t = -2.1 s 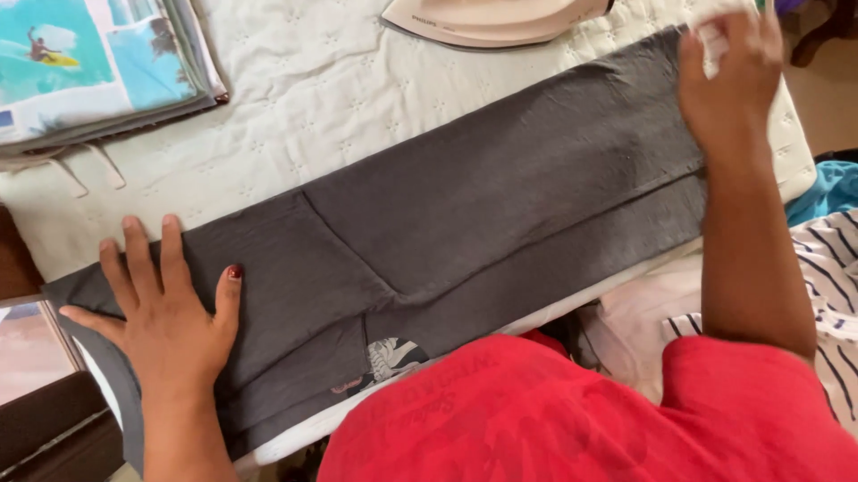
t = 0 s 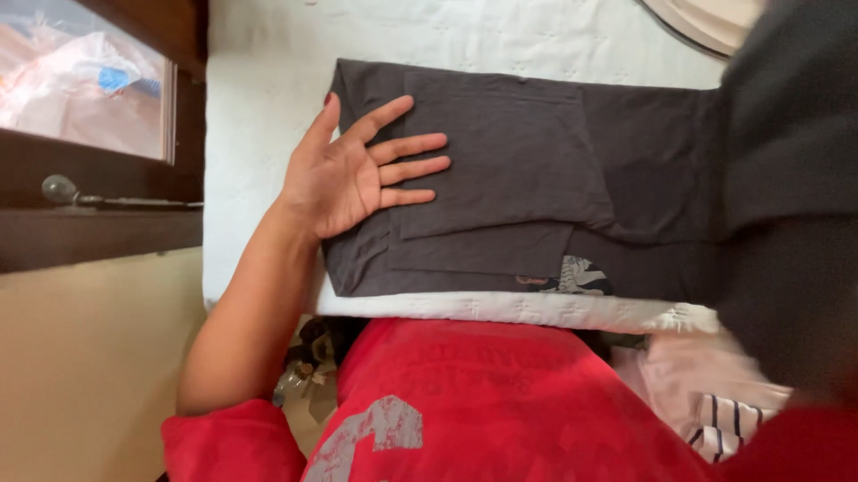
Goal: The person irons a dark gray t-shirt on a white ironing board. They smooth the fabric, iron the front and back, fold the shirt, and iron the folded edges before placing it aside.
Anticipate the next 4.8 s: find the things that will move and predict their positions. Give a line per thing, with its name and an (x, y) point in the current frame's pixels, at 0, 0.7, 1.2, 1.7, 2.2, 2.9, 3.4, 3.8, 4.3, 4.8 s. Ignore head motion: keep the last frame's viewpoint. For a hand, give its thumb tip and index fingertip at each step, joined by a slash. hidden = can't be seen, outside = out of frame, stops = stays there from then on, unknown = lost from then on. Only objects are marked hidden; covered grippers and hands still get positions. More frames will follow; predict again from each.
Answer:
dark gray t-shirt: (590, 187) (500, 173) (504, 184) stops
white and purple clothes iron: (704, 21) (704, 21) (704, 21) (733, 45) (757, 65) (721, 145) (644, 132) (557, 126) (519, 98) (617, 74)
left hand: (333, 98)/(412, 101) (378, 165)/(373, 107) (373, 208)/(333, 165) (362, 245)/(315, 182) (403, 178)/(375, 113) (457, 147)/(429, 69) (399, 134)/(368, 73) (364, 155)/(330, 144) (353, 155)/(331, 150) (354, 157)/(343, 161)
right hand: (655, 120)/(685, 46) (611, 152)/(625, 81) (609, 179)/(634, 118) unknown

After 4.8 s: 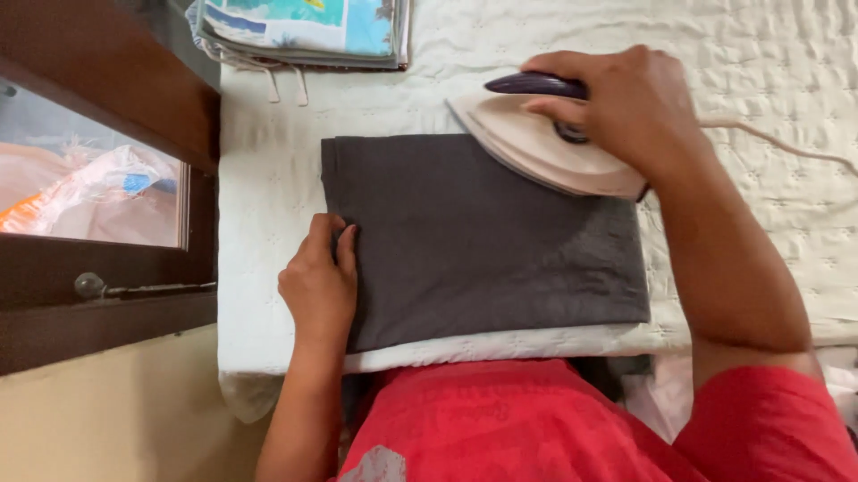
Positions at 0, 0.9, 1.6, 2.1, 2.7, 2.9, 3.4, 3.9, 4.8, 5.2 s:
white and purple clothes iron: (560, 137) (537, 242) (540, 270) (611, 281) (500, 291) (515, 296) (687, 314) (696, 295) (721, 216) (621, 193)
left hand: (348, 229)/(338, 234) (350, 229)/(337, 245) (350, 241)/(340, 249) (360, 334)/(340, 342) (344, 346)/(335, 358) (344, 346)/(335, 360) (353, 327)/(343, 336) (342, 322)/(331, 333) (447, 242)/(414, 175) (441, 198)/(422, 139)
right hand: (526, 108)/(530, 70) (501, 258)/(566, 244) (499, 301)/(549, 277) (580, 297)/(622, 278) (454, 348)/(507, 310) (473, 358)/(524, 323) (666, 328)/(706, 308) (683, 298)/(723, 290) (710, 172)/(755, 184) (601, 159)/(653, 156)

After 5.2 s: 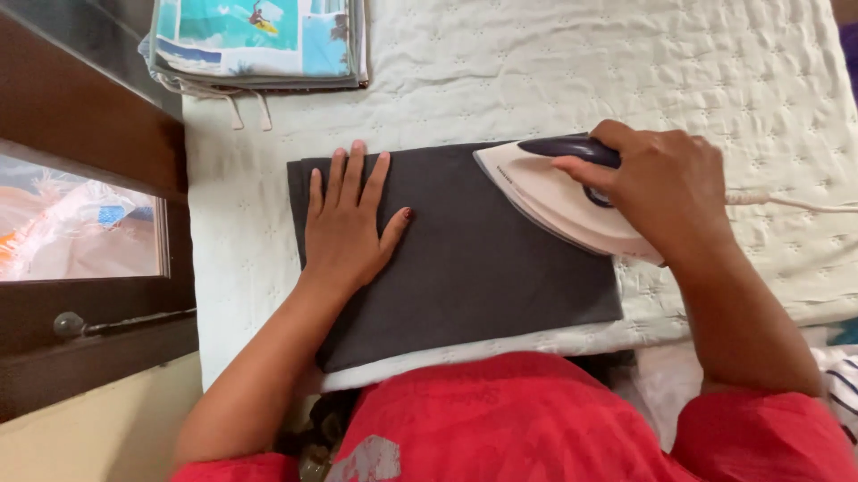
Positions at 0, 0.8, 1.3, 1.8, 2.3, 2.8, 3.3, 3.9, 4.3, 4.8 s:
dark gray t-shirt: (459, 250) (459, 250) (459, 250) (459, 250) (459, 250) (459, 250) (459, 250) (459, 250) (459, 250) (449, 231)
white and purple clothes iron: (579, 194) (383, 211) (375, 181) (329, 268) (421, 229) (566, 275) (579, 207) (690, 179) (737, 173) (737, 173)
left hand: (406, 211)/(382, 154) (399, 372)/(418, 327) (326, 371)/(330, 361) (250, 391)/(230, 382) (231, 382)/(209, 362) (384, 245)/(356, 191) (378, 244)/(350, 190) (379, 363)/(387, 297) (351, 346)/(381, 320) (343, 297)/(345, 286)
right hand: (558, 162)/(608, 155) (336, 219)/(396, 184) (343, 188)/(393, 143) (289, 313)/(310, 253) (386, 238)/(445, 202) (539, 333)/(591, 301) (557, 181)/(630, 186) (687, 129)/(745, 141) (590, 287)/(603, 259) (607, 274)/(589, 273)

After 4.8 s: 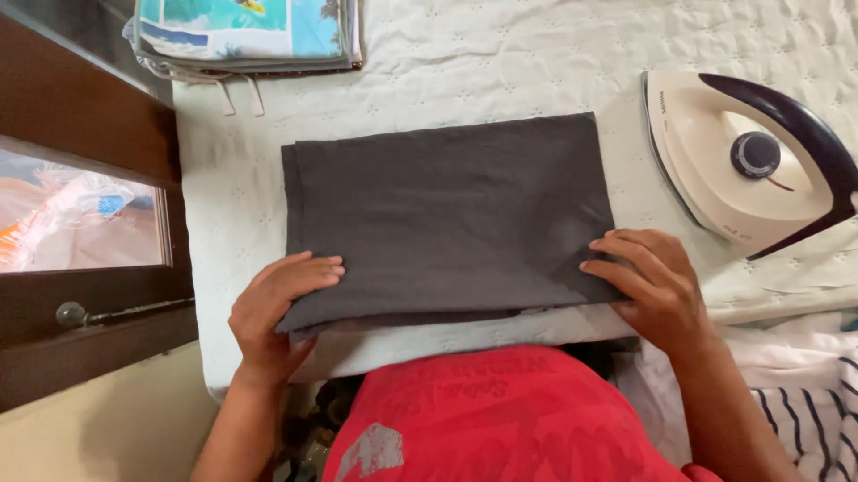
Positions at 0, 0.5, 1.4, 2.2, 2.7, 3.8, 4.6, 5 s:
dark gray t-shirt: (445, 222) (480, 231) (459, 203) (449, 210) stops
white and purple clothes iron: (748, 161) (748, 161) (658, 179) (641, 205) (614, 175) (385, 158) (386, 161) (443, 197)
left hand: (334, 291)/(335, 280) (201, 163)/(208, 140) (319, 111)/(305, 115) (312, 114)/(309, 113) (309, 118)/(306, 113) (260, 104)/(258, 104) (245, 101)/(265, 116) (294, 105)/(289, 123)
right hand: (608, 267)/(589, 266) (778, 150)/(781, 120) (658, 131)/(654, 80) (640, 153)/(622, 114) (611, 136)/(594, 86) (347, 120)/(316, 94) (341, 112)/(323, 91) (413, 156)/(387, 120)

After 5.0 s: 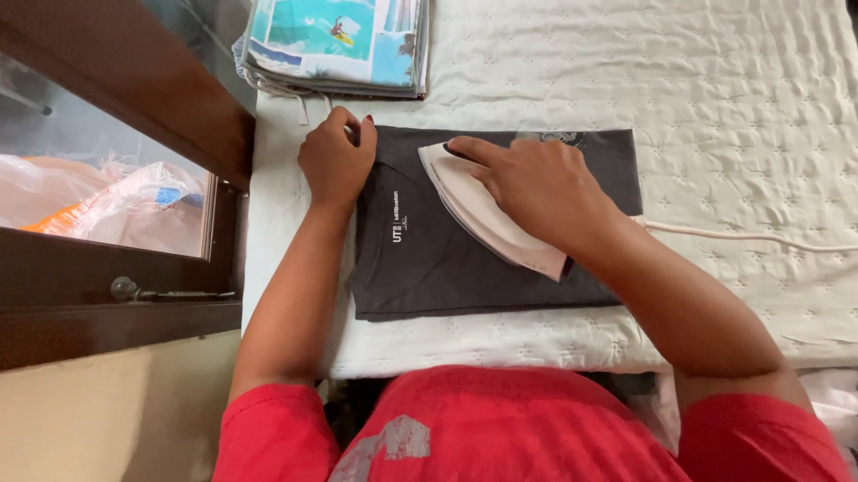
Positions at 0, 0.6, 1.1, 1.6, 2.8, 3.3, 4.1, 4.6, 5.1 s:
white and purple clothes iron: (499, 208) (556, 238) (515, 256) (548, 246) (595, 264) (656, 255) (656, 196) (667, 214) (715, 188)
left hand: (365, 120)/(357, 135) (368, 122)/(356, 137) (380, 126)/(361, 137) (378, 125)/(360, 137) (459, 190)/(438, 137) (454, 197)/(428, 143) stops
right hand: (478, 169)/(456, 137) (540, 220)/(520, 180) (481, 283)/(522, 258) (540, 237)/(574, 231) (576, 274)/(607, 265) (658, 235)/(645, 188) (661, 143)/(650, 121) (678, 162)/(671, 137) (725, 133)/(733, 108)

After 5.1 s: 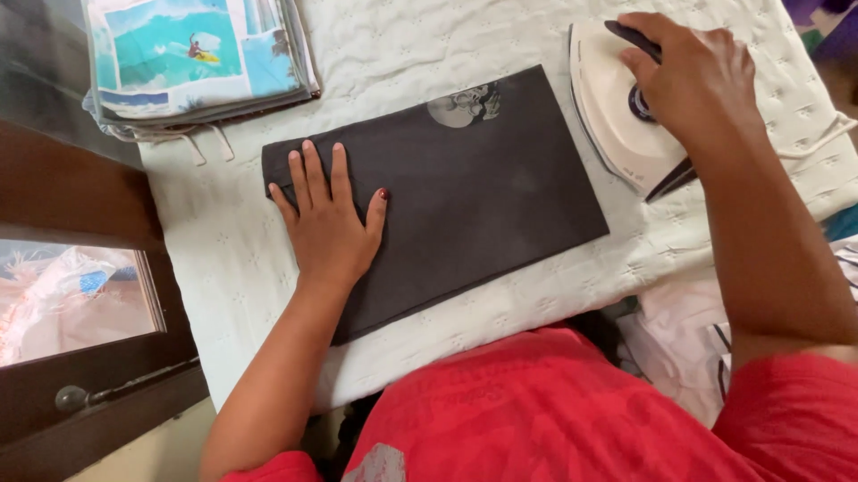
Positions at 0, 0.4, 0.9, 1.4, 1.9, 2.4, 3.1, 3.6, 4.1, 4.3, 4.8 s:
white and purple clothes iron: (633, 107) (539, 185) (609, 193) (541, 202) (598, 224) (516, 224) (564, 226) (571, 247) (590, 196) (645, 177) (571, 129)
right hand: (625, 49)/(627, 19) (521, 184)/(556, 151) (604, 221)/(625, 191) (526, 230)/(561, 192) (580, 262)/(603, 224) (491, 265)/(515, 224) (557, 233)/(594, 212) (549, 284)/(595, 247) (559, 185)/(617, 175) (619, 143)/(673, 151) (562, 71)/(586, 55)

